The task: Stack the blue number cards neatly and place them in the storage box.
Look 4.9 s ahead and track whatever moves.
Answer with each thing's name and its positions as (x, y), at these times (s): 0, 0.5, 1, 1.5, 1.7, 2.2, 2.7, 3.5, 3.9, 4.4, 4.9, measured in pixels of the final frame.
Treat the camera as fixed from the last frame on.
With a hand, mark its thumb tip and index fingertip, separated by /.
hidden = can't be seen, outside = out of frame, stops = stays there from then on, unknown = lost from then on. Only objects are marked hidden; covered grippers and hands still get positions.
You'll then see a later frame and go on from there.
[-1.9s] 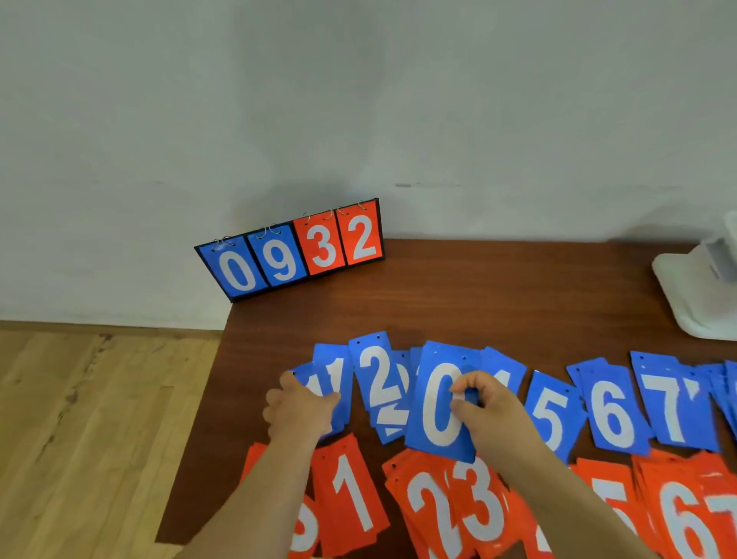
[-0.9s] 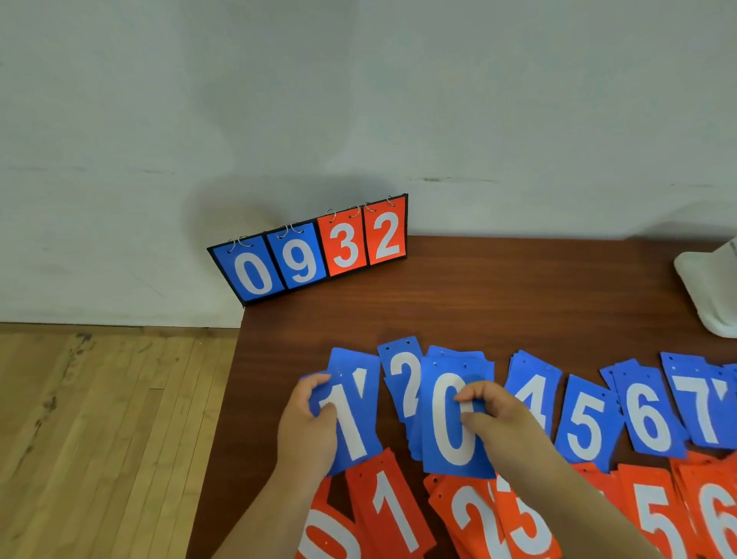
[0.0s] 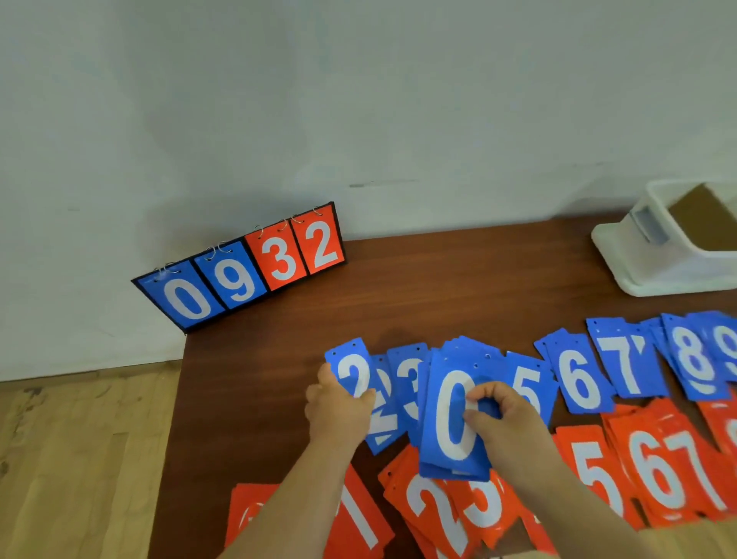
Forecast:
stack of blue number cards with 0 on top: (456, 415) (514, 438) (525, 427) (444, 398) (429, 411) (493, 414) (607, 402) (592, 400) (564, 392) (523, 396) (624, 396)
blue number 2 cards: (362, 385) (354, 386) (340, 396) (380, 391) (380, 377) hidden hidden hidden hidden hidden hidden
blue number 3 cards: (408, 380) (408, 380) (408, 380) (408, 380) (408, 380) (408, 380) (421, 385) (419, 387) (376, 360) (470, 374) hidden
blue number 4 cards: (474, 349) (474, 349) (474, 349) (474, 349) (474, 349) (474, 349) (474, 349) (474, 349) (474, 349) (483, 364) (491, 379)
left hand: (373, 389)/(326, 367) (377, 400)/(342, 365) (351, 409)/(350, 385) (384, 409)/(403, 363) (389, 417)/(410, 374) (414, 381)/(402, 359) (433, 399)/(388, 365) (427, 399)/(404, 367) (371, 367)/(364, 341) (478, 390)/(486, 358) (488, 384)/(449, 349)
right hand: (470, 414)/(468, 405) (527, 440)/(528, 432) (536, 420)/(537, 413) (456, 390)/(452, 382) (438, 403)/(439, 394) (500, 411)/(505, 398) (613, 397)/(619, 384) (597, 395)/(602, 383) (571, 388)/(573, 374) (527, 390)/(528, 376) (633, 393)/(638, 381)

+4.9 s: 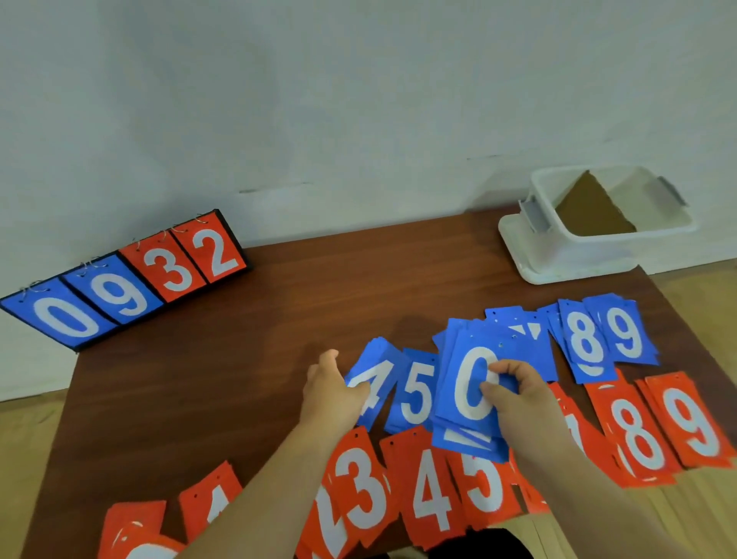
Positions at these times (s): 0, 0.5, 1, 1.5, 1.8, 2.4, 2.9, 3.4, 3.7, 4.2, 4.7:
stack of blue number cards with 0 on top: (474, 385) (531, 380) (516, 376) (437, 372) (430, 397) (580, 388) (577, 369) (525, 349) (483, 370) (596, 363) (670, 378)
blue number 4 cards: (373, 377) (377, 374) (354, 363) (382, 380) hidden hidden hidden hidden hidden hidden hidden
blue number 5 cards: (416, 391) (416, 391) (416, 391) (420, 385) (422, 383) (426, 378) (412, 366) (406, 360) (430, 377) hidden hidden
blue number 6 cards: (441, 340) (441, 340) (441, 340) (441, 340) (441, 340) (441, 340) (441, 340) (441, 340) (456, 348) (481, 363) (474, 361)
left hand: (366, 382)/(335, 350) (390, 395)/(346, 344) (346, 370)/(329, 332) (378, 384)/(378, 351) (401, 369)/(415, 362) (446, 401)/(395, 355) (427, 379)/(387, 326) (395, 359)/(384, 324) (419, 353)/(413, 326) (484, 357)/(437, 332) (495, 369)/(439, 329)
right hand: (484, 381)/(486, 370) (534, 372)/(539, 364) (522, 368)/(524, 357) (447, 367)/(445, 355) (433, 391)/(430, 380) (588, 384)/(588, 375) (582, 361)/(584, 355) (529, 347)/(529, 337) (488, 364)/(484, 357) (606, 360)/(606, 349) (680, 377)/(678, 366)

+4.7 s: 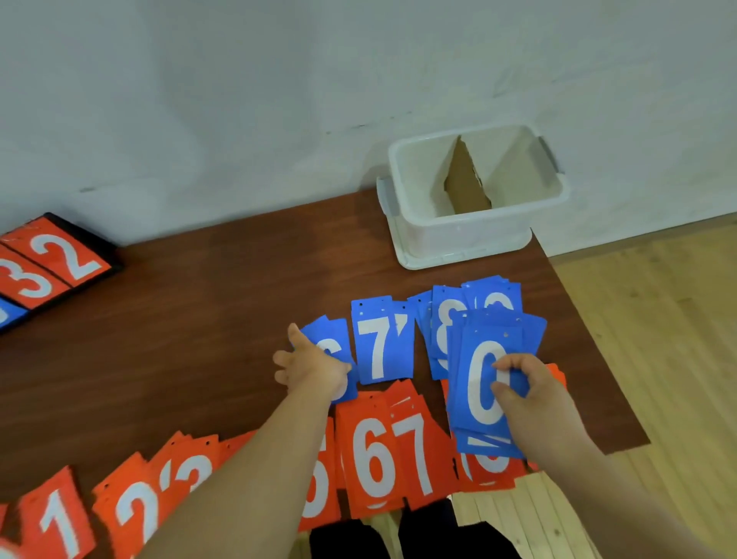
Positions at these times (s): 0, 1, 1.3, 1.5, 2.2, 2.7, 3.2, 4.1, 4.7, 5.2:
stack of blue number cards with 0 on top: (488, 382) (353, 368) (296, 406) (340, 405) (561, 362) (553, 341) (503, 352) (380, 354) (594, 326) (603, 331)
blue number 6 cards: (330, 358) (293, 387) hidden hidden hidden hidden hidden hidden hidden hidden
blue number 7 cards: (382, 340) (382, 340) (382, 340) (382, 340) (399, 330) (400, 330) (354, 334) (311, 330) hidden hidden
left hand: (348, 367)/(290, 326) (292, 379)/(262, 324) (257, 368)/(265, 336) (294, 376)/(293, 340) (411, 346)/(355, 308) (410, 349)/(356, 310) (349, 342)/(315, 313) (351, 338)/(349, 315) (462, 333)/(411, 303) (463, 346)/(415, 306)
right hand: (500, 379)/(497, 368) (361, 367)/(360, 352) (307, 400)/(304, 390) (348, 400)/(348, 388) (569, 360)/(569, 348) (555, 336)/(564, 327) (507, 347)/(507, 337) (387, 356)/(391, 340) (597, 327)/(605, 315) (607, 327)/(614, 318)

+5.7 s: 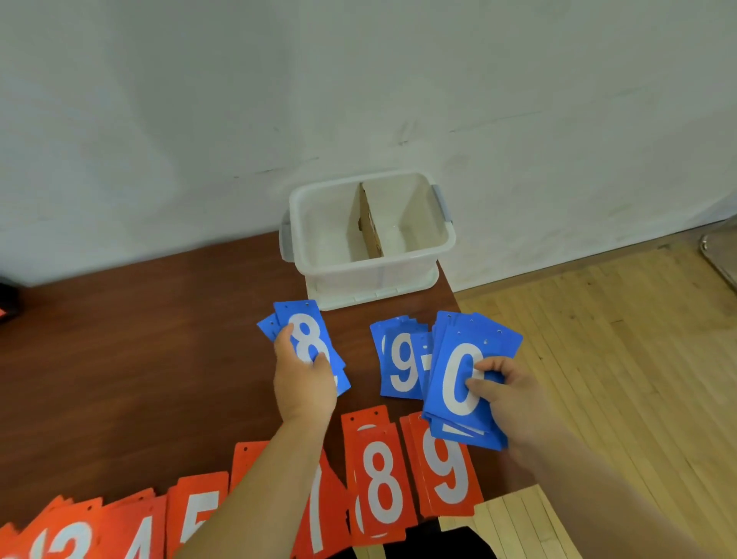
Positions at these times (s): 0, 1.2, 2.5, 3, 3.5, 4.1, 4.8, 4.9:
stack of blue number cards with 0 on top: (464, 378) (473, 378) (352, 385) (137, 414) (121, 393) (207, 332) (215, 327) (215, 327)
blue number 9 cards: (401, 360) (401, 360) (293, 376) hidden hidden hidden hidden hidden
left hand: (316, 354)/(287, 325) (395, 365)/(356, 337) (322, 382)/(291, 341) (133, 427)/(60, 378) (93, 378)/(88, 317) (184, 338)/(190, 312) (183, 334)/(189, 314) (183, 332)/(191, 313)
right hand: (466, 375)/(474, 368) (475, 382)/(481, 367) (365, 383)/(355, 371) (173, 425)/(197, 352) (157, 378)/(139, 331) (224, 326)/(212, 311) (230, 322)/(228, 311) (232, 321)/(232, 303)

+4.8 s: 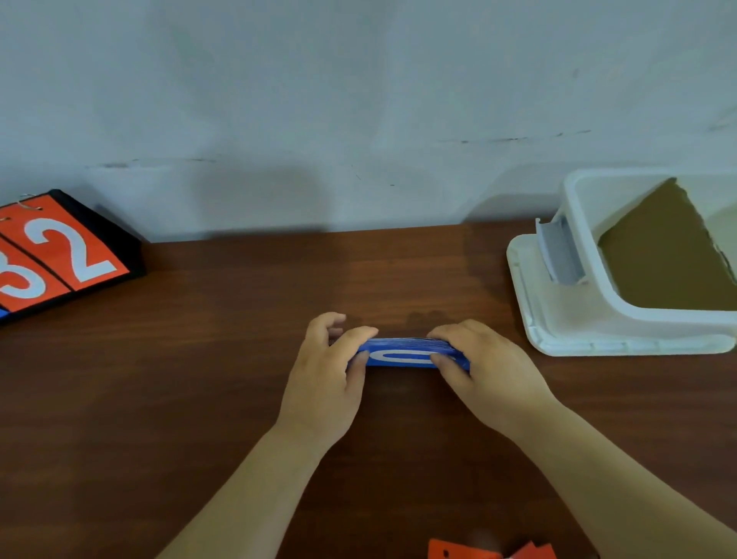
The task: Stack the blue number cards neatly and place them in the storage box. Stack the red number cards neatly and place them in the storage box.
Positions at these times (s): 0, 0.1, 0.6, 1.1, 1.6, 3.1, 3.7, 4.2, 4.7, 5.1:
stack of blue number cards with 0 on top: (409, 354) (408, 354) (407, 355) (413, 355) (421, 383) outside (617, 253) (600, 269) (609, 276) (609, 276)
left hand: (362, 353)/(371, 326) (364, 351)/(374, 325) (373, 352)/(388, 325) (382, 348)/(394, 326) (388, 381)/(396, 369) (639, 188)/(655, 125) (573, 254)/(581, 222) (569, 263)/(571, 227) (564, 340)/(534, 275) outside/(239, 521)
right hand: (434, 352)/(426, 333) (436, 351)/(433, 322) (429, 358)/(420, 342) (439, 345)/(432, 332) (451, 382)/(442, 364) outside (665, 235)/(653, 233) (636, 270)/(624, 273) (719, 362)/(717, 296) outside/(513, 492)

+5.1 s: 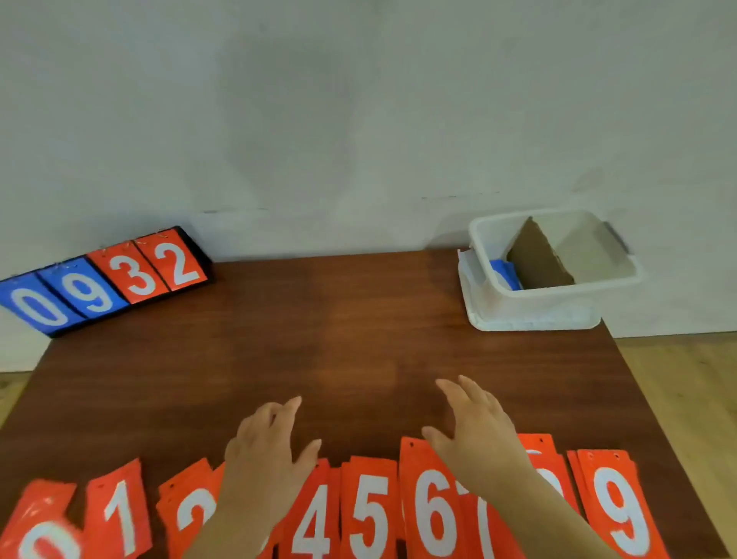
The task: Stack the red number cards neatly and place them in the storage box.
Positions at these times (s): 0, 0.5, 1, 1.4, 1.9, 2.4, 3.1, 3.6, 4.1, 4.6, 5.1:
stack of red number cards with 0 on top: (41, 528) (41, 528) (41, 528) (41, 528) (28, 519) (18, 532) outside (34, 517) (206, 496) (205, 490) (230, 482)
red number 1 cards: (117, 512) (117, 512) (117, 512) (117, 512) (117, 512) (117, 512) (117, 512) (117, 512) (125, 518) (80, 537) hidden
left hand: (318, 432)/(297, 389) outside/(82, 548) outside/(12, 535) outside/(3, 519) outside outside outside outside (137, 522)/(93, 462) (68, 526)/(60, 476) (189, 437)/(184, 398)
right hand: (422, 423)/(437, 374) (267, 515)/(277, 452) outside/(85, 499) (37, 557)/(45, 510) (16, 539)/(52, 480) (19, 522)/(48, 481) outside (34, 518)/(24, 500) (208, 493)/(203, 476) (218, 489)/(196, 472) (241, 481)/(228, 471)

